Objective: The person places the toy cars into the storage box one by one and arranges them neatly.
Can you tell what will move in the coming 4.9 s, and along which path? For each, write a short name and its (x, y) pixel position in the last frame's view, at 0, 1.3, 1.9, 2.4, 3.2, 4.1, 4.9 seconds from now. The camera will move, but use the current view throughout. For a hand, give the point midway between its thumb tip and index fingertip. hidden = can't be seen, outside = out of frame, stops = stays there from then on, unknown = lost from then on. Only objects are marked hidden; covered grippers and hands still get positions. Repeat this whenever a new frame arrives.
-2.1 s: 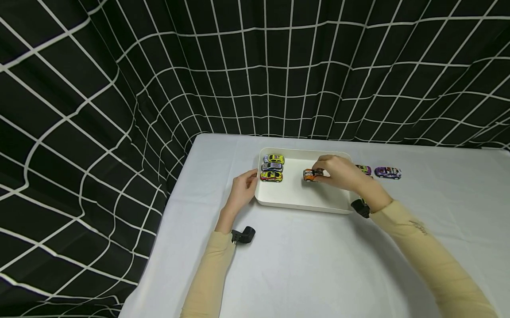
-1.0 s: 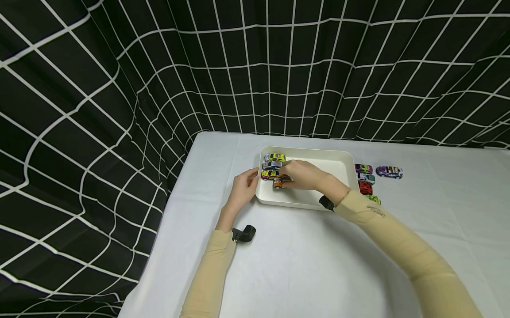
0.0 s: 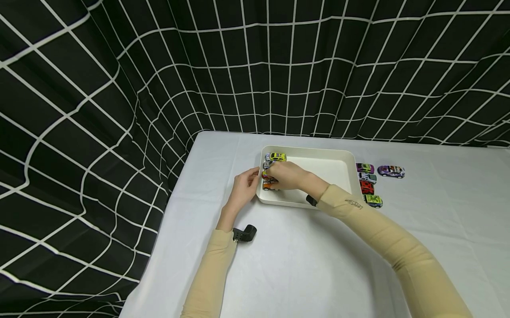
purple and white toy car: (391, 170) (391, 170) (391, 170) (391, 170) (391, 171) (395, 167) (359, 168)
right hand: (276, 185) (321, 172) (372, 173) (397, 172) (399, 171) (402, 169) (365, 170)

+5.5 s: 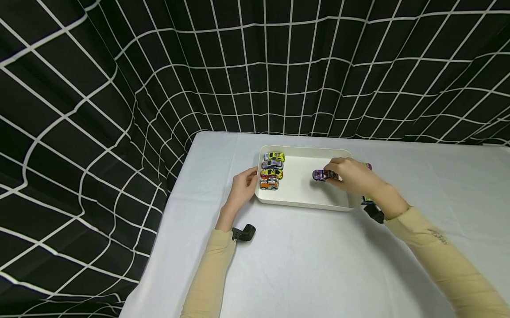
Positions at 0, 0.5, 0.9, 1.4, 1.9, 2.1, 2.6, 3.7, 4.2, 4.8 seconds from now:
purple and white toy car: (325, 176) (303, 185) (288, 190) (276, 192) (271, 193) stops
right hand: (332, 177) (310, 187) (294, 192) (280, 194) (276, 196) (276, 197) (275, 197) (300, 187) (338, 184) (367, 191)

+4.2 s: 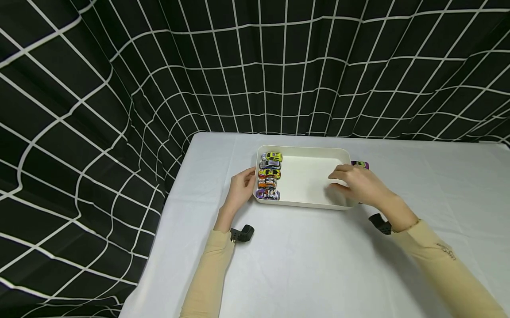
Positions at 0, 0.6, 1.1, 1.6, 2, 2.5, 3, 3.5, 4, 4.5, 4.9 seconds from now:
lime green and blue toy car: (368, 197) (368, 197) (368, 197) (368, 197) (368, 197) (375, 189) (363, 177) (342, 168) (321, 162) (308, 161) (303, 160)
right hand: (335, 183) (364, 189) (372, 196) (373, 198) (374, 198) (384, 191) (372, 180) (350, 170) (330, 163) (316, 162) (311, 160)

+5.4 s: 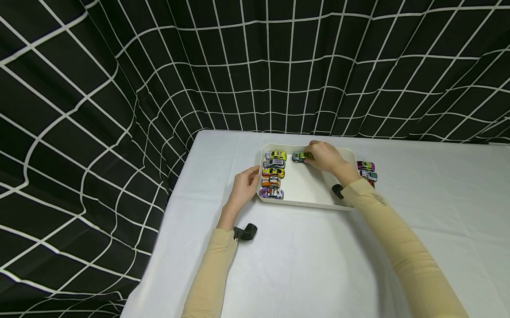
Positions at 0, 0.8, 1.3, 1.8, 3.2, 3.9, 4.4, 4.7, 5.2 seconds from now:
red toy car: (371, 184) (371, 184) (371, 184) (371, 184) (367, 185) (375, 180) (369, 172) (355, 168) (331, 165)
right hand: (310, 158) (311, 157) (327, 155) (358, 165) (371, 185) (383, 182) (376, 173) (362, 169) (337, 165)

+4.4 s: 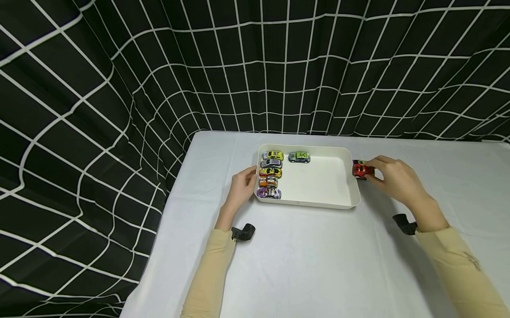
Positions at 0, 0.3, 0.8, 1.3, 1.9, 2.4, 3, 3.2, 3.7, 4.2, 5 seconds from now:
red toy car: (364, 170) (351, 167) (327, 164) (313, 165) (302, 165) (299, 166) stops
right hand: (372, 172) (357, 168) (333, 164) (319, 165) (307, 166) (304, 167) (303, 166) (305, 164) (329, 159) (356, 164) (367, 171)

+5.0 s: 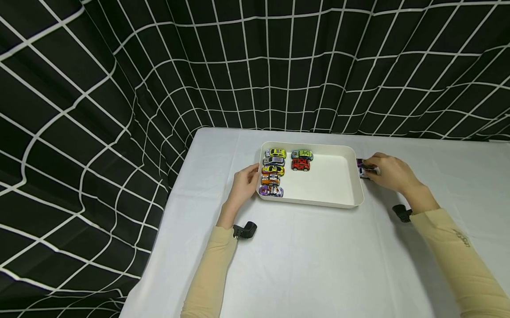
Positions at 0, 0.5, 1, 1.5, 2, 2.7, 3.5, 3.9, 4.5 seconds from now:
pale blue and black toy car: (367, 173) (367, 172) (372, 169) (368, 161) (339, 159) (311, 172) (304, 174) stops
right hand: (370, 170) (371, 173) (378, 170) (376, 162) (347, 160) (317, 173) (311, 176) (310, 177) (313, 173)

